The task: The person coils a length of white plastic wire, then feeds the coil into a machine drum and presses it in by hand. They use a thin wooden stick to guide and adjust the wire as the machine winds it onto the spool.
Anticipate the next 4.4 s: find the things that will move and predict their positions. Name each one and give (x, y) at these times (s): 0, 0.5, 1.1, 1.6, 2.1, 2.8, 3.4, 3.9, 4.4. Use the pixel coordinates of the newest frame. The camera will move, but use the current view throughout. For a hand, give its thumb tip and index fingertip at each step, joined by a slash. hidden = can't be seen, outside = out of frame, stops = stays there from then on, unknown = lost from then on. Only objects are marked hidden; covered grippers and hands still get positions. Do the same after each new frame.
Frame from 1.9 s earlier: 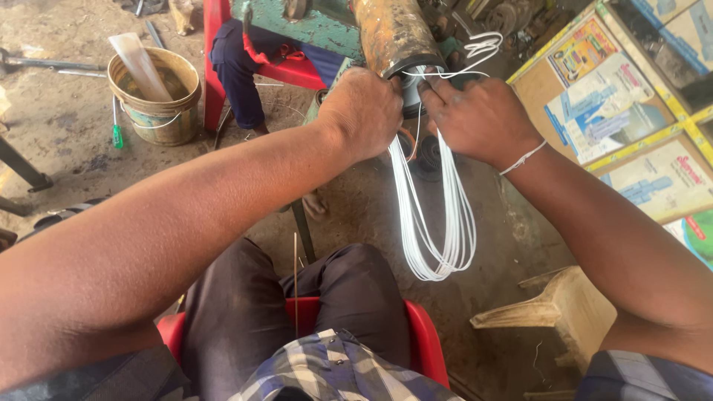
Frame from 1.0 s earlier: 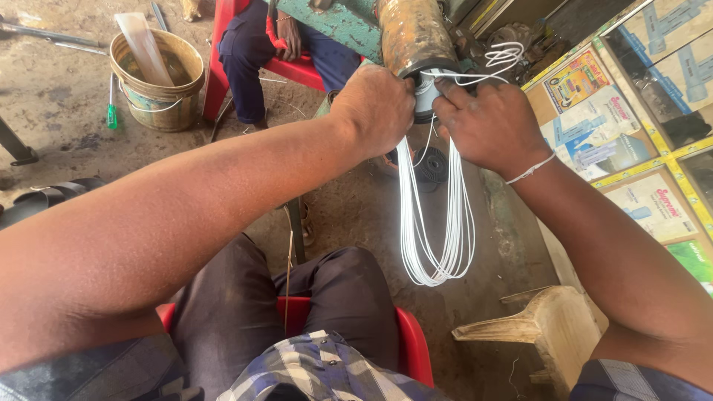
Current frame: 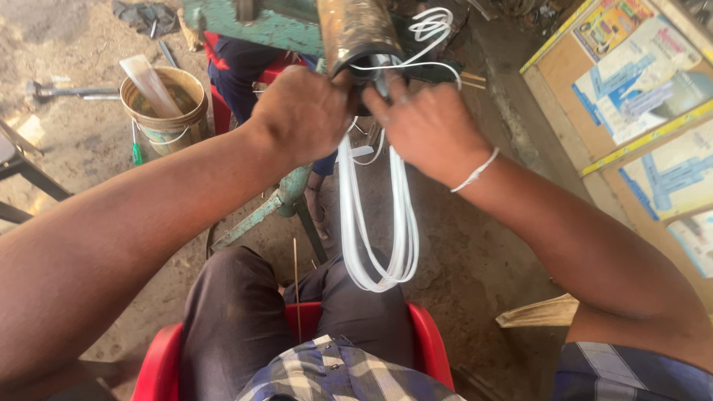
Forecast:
white wire coil: (377, 212) (346, 225) (328, 220) (359, 221) (385, 207) (390, 199) (378, 190) (378, 196) (386, 186)
left hand: (328, 118)/(332, 97) (312, 127)/(302, 112) (303, 121)/(299, 85) (318, 131)/(318, 114) (322, 132)/(336, 109) (324, 138)/(336, 116) (345, 133)/(336, 92) (325, 127)/(326, 118) (343, 136)/(345, 117)
right hand: (396, 112)/(383, 87) (364, 122)/(358, 95) (368, 130)/(366, 102) (376, 128)/(387, 111) (400, 130)/(404, 112) (396, 114)/(400, 100) (397, 120)/(399, 102) (395, 115)/(391, 96) (393, 133)/(399, 105)

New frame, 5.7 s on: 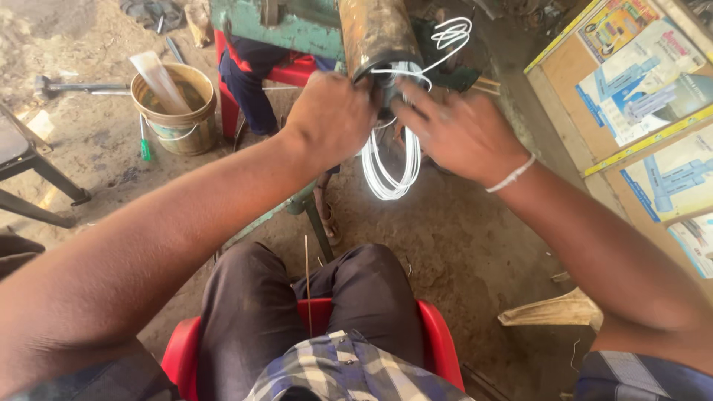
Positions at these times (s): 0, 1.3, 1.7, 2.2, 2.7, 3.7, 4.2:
white wire coil: (392, 150) (393, 157) (386, 161) (391, 168) (377, 189) (387, 177) (375, 169)
left hand: (367, 114)/(360, 104) (375, 126)/(354, 107) (364, 122)/(351, 106) (362, 133)/(343, 132) (347, 159)/(346, 114) (349, 153)/(331, 152) (343, 150)/(338, 132)
right hand: (423, 132)/(406, 105) (430, 138)/(426, 119) (395, 131)/(402, 102) (403, 134)/(412, 113) (414, 157)/(400, 117) (406, 152)/(401, 126) (414, 160)/(408, 132)

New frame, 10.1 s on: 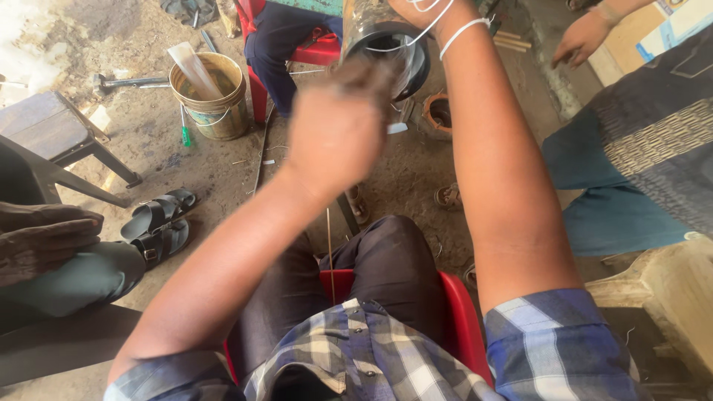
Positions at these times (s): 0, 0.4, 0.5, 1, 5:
white wire coil: (399, 67) (394, 69) (394, 69) (397, 42) (372, 42)
left hand: (377, 97)/(388, 43) (371, 33)/(388, 6) (374, 39)/(383, 11) (381, 42)/(370, 16) (347, 70)/(347, 63)

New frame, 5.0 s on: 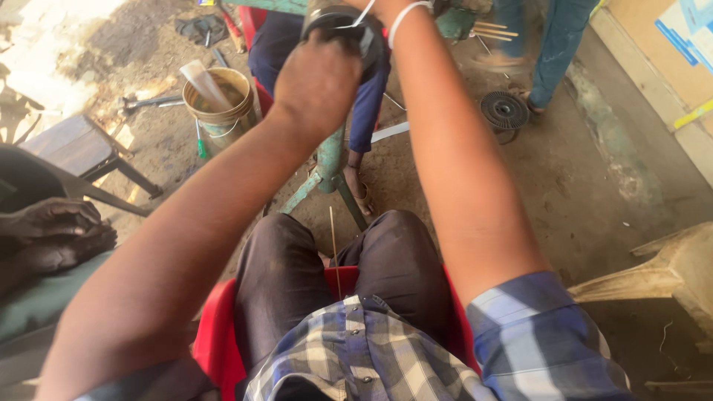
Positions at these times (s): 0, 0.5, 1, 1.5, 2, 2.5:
white wire coil: (356, 42) (374, 34) (354, 60) stops
left hand: (340, 72)/(340, 66) (379, 63)/(371, 32) (353, 96)/(352, 46) (362, 27)/(364, 1) (366, 22)/(367, 14) (325, 71)/(323, 50)

